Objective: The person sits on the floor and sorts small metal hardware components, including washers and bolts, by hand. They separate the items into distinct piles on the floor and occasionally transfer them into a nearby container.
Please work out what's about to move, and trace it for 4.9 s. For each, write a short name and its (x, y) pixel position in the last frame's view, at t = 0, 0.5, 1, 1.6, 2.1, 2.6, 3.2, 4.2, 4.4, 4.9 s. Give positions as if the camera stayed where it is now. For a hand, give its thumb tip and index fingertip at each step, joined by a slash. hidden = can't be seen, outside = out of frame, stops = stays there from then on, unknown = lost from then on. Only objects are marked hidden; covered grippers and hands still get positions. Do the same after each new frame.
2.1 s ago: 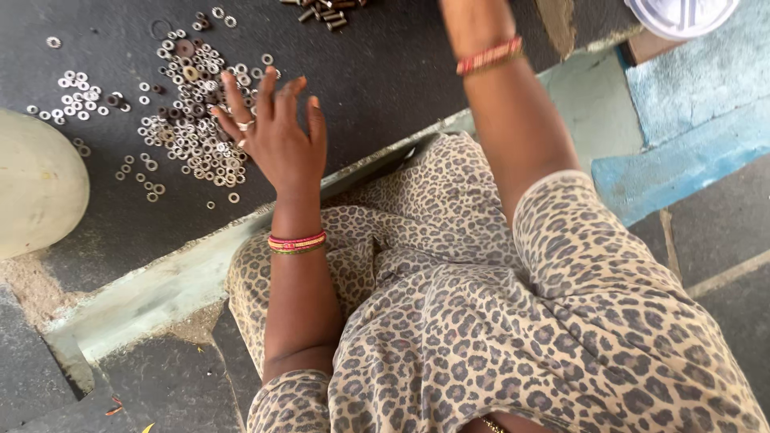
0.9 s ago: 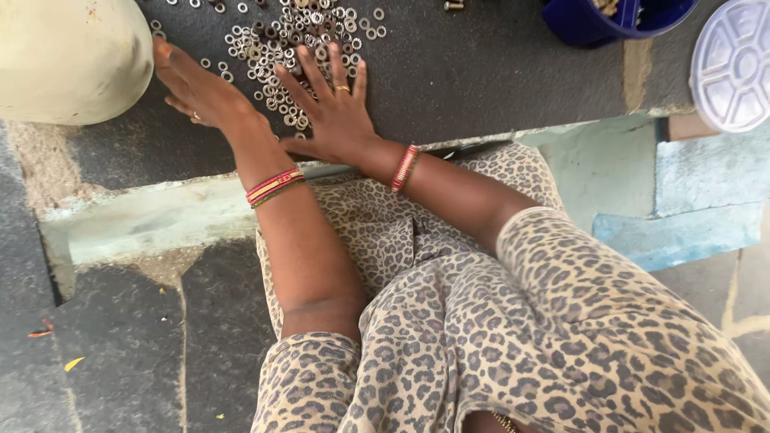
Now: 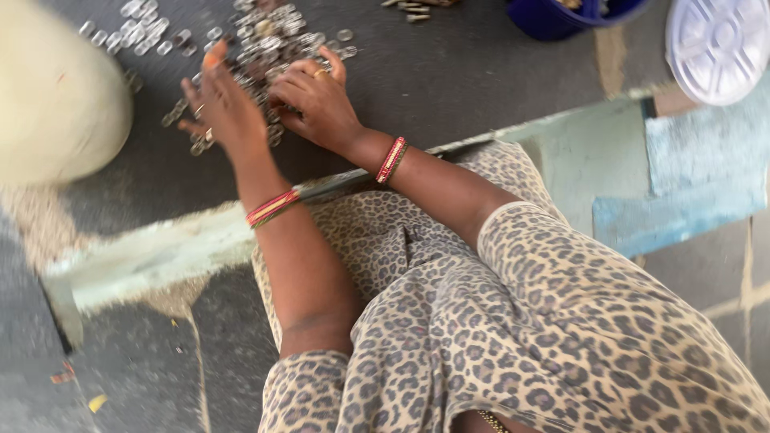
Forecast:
pile of metal washers: (267, 54) (275, 80) stops
small bunch of dark washers: hidden (259, 85) (257, 74) (264, 68) (241, 67) (240, 62) (163, 68) stops
left hand: (217, 63)/(217, 48) (272, 94)/(258, 71) (254, 78)/(251, 65) (260, 75)/(255, 59) (248, 81)/(227, 59) (256, 62)/(239, 40) (170, 67)/(158, 63) stops

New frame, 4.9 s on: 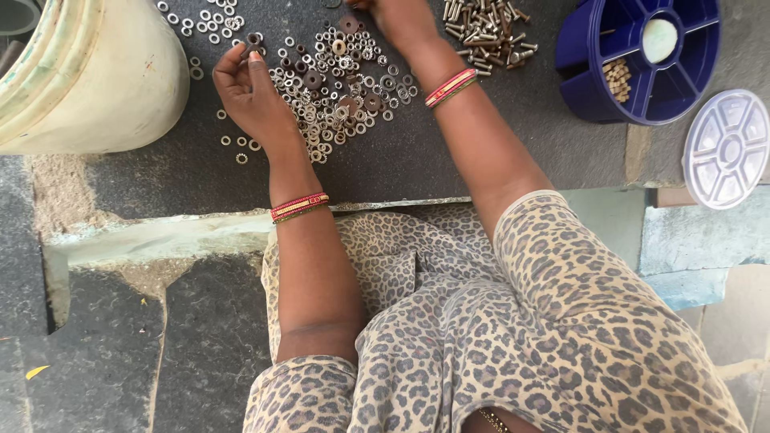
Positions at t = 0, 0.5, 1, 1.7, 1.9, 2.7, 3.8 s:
right hand: outside/(355, 5) (345, 26)/(328, 25) (327, 35)/(312, 31) (307, 42)/(303, 28) unknown

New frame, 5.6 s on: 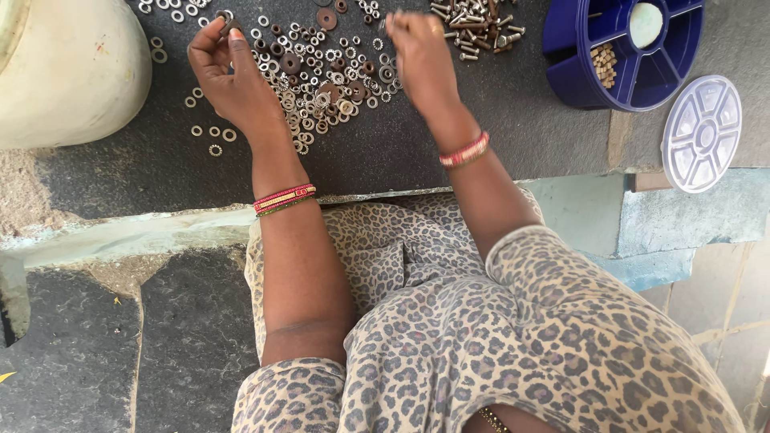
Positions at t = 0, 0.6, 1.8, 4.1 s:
right hand: (402, 45)/(386, 25) (367, 24)/(352, 9) (380, 39)/(385, 35) (352, 20)/(357, 14)

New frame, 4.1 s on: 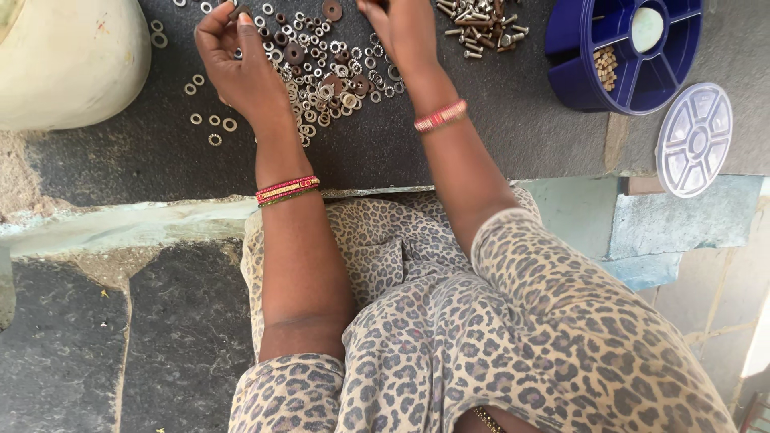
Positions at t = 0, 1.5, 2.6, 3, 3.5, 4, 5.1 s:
left hand: (242, 21)/(235, 10) (244, 19)/(238, 8) (245, 21)/(238, 11) (247, 21)/(239, 13) (247, 21)/(240, 11) (246, 18)/(241, 17) (214, 19)/(206, 12)
right hand: (363, 12)/(368, 7) (352, 28)/(346, 22) unknown

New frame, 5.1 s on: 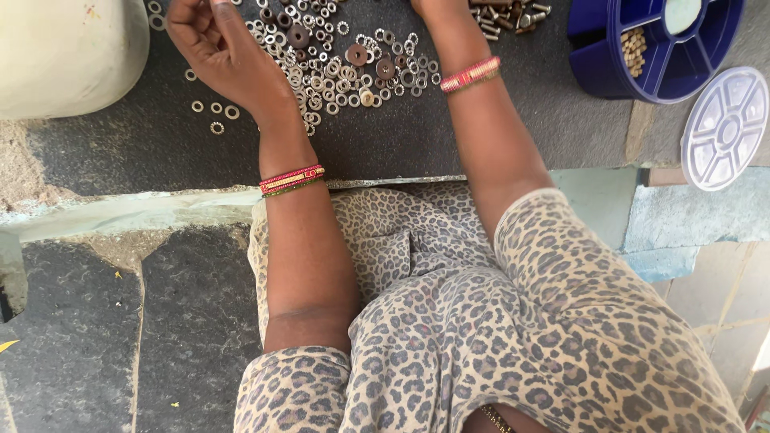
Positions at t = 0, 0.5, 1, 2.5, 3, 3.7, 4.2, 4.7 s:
left hand: (213, 4)/outside (202, 16)/(191, 4) (199, 13)/(192, 2) (205, 12)/(193, 1) (205, 10)/outside (200, 15)/(189, 3) stops

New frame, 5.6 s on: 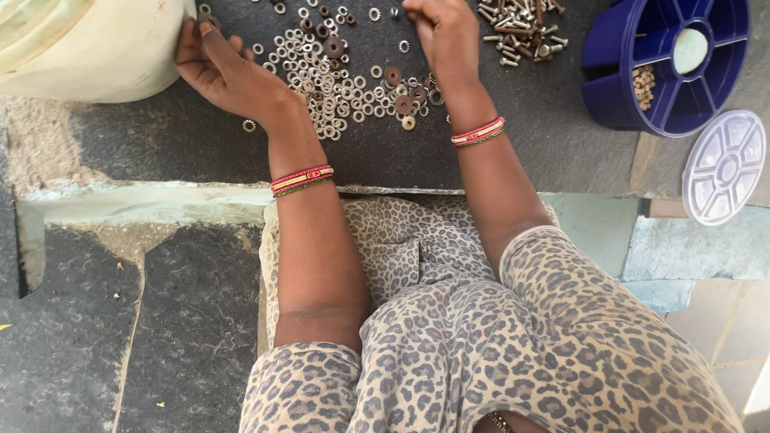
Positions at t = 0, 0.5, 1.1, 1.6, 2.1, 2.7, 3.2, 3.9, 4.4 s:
pile of metal washers: (327, 79) (327, 79) (327, 79) (346, 72) (333, 85) stops
small bunch of dark washers: (200, 25) (183, 35) hidden hidden hidden hidden hidden hidden hidden
left hand: (206, 37)/(197, 28) (186, 42)/(178, 37) (151, 35)/(146, 42) (149, 48)/(147, 51) (253, 25)/(252, 18) (250, 13)/(247, 15) (296, 40)/(266, 17) (279, 36)/(262, 15) (275, 35)/(260, 18)
right hand: (406, 13)/(406, 2) (366, 1)/outside (239, 36)/(241, 21) (242, 101)/(232, 32) (319, 44)/(297, 11) (330, 47)/(324, 20) (376, 17)/(379, 5) (398, 5)/(396, 3) (332, 50)/(326, 27)

